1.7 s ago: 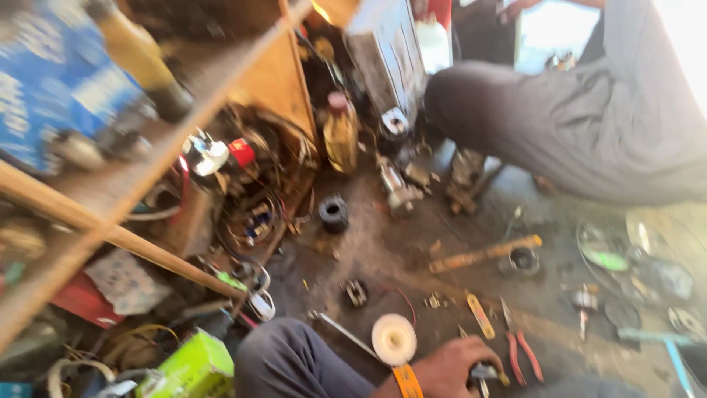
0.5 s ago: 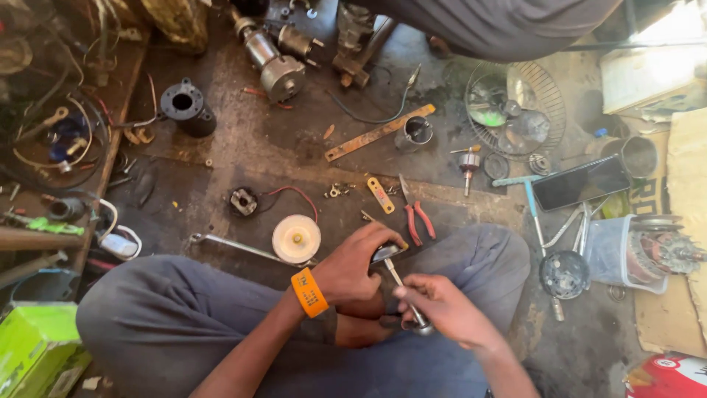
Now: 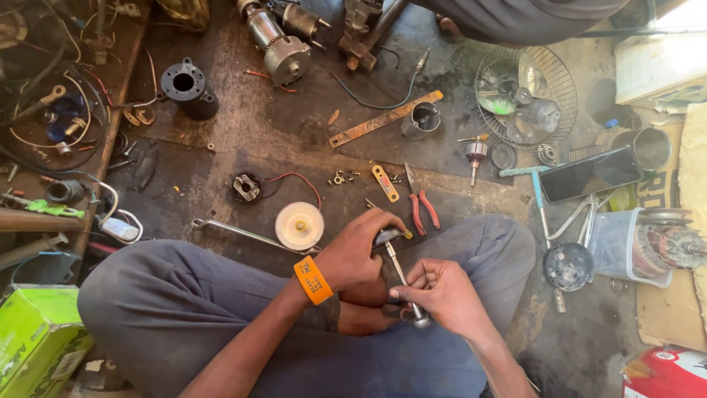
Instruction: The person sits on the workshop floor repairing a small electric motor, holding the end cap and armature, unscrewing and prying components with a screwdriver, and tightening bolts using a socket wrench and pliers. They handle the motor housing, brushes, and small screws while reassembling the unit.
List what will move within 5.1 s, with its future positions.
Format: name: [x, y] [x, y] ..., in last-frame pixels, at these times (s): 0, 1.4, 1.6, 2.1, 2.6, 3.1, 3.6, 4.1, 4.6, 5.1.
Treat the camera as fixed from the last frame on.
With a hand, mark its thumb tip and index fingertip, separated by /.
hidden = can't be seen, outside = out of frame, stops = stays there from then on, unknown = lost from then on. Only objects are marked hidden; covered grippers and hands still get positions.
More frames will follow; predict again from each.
round black motor end cap: [387, 237] [371, 227] [368, 227] [372, 235] [381, 244] [385, 229] [381, 230] [383, 230] [384, 231] [414, 276]
chrome socket wrench: [405, 283] [417, 298] [405, 359] [374, 365] stops
left hand: [370, 255]/[399, 230] [359, 231]/[390, 215] [351, 227]/[392, 213] [356, 236]/[390, 221] [383, 251]/[402, 228] [383, 243]/[399, 214] [381, 246]/[390, 207] [378, 245]/[386, 207] [379, 245]/[389, 205] [412, 278]/[413, 261]
right hand: [396, 289]/[408, 291] [431, 320]/[424, 307] [420, 390]/[408, 368] [416, 314]/[412, 296] [419, 251]/[410, 246] [401, 241]/[405, 228] [394, 241]/[395, 229] [393, 242]/[396, 231] [395, 241]/[396, 230] [439, 271]/[429, 247]

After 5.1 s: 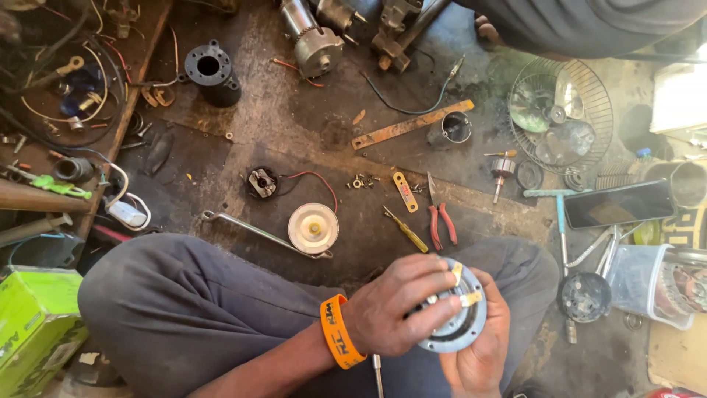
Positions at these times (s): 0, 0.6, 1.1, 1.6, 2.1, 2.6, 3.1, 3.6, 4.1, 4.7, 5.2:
round black motor end cap: [445, 307] [446, 313] [442, 293] [390, 242] [374, 225] [364, 208] [368, 212] [372, 215] [366, 216] [374, 214] [373, 212]
left hand: [445, 312]/[455, 298] [439, 312]/[446, 289] [444, 311]/[446, 254] [383, 241]/[387, 233] [368, 220]/[375, 208] [360, 206]/[355, 195] [361, 211]/[354, 202] [374, 212]/[360, 201] [364, 214]/[365, 199] [369, 218]/[370, 198] [368, 217]/[369, 195]
right hand: [470, 302]/[458, 273] [471, 304]/[451, 278] [481, 264]/[463, 251] [415, 238]/[396, 238] [405, 242]/[393, 235] [386, 236]/[385, 228] [397, 215]/[395, 205] [385, 222]/[385, 213] [380, 223]/[379, 212] stops

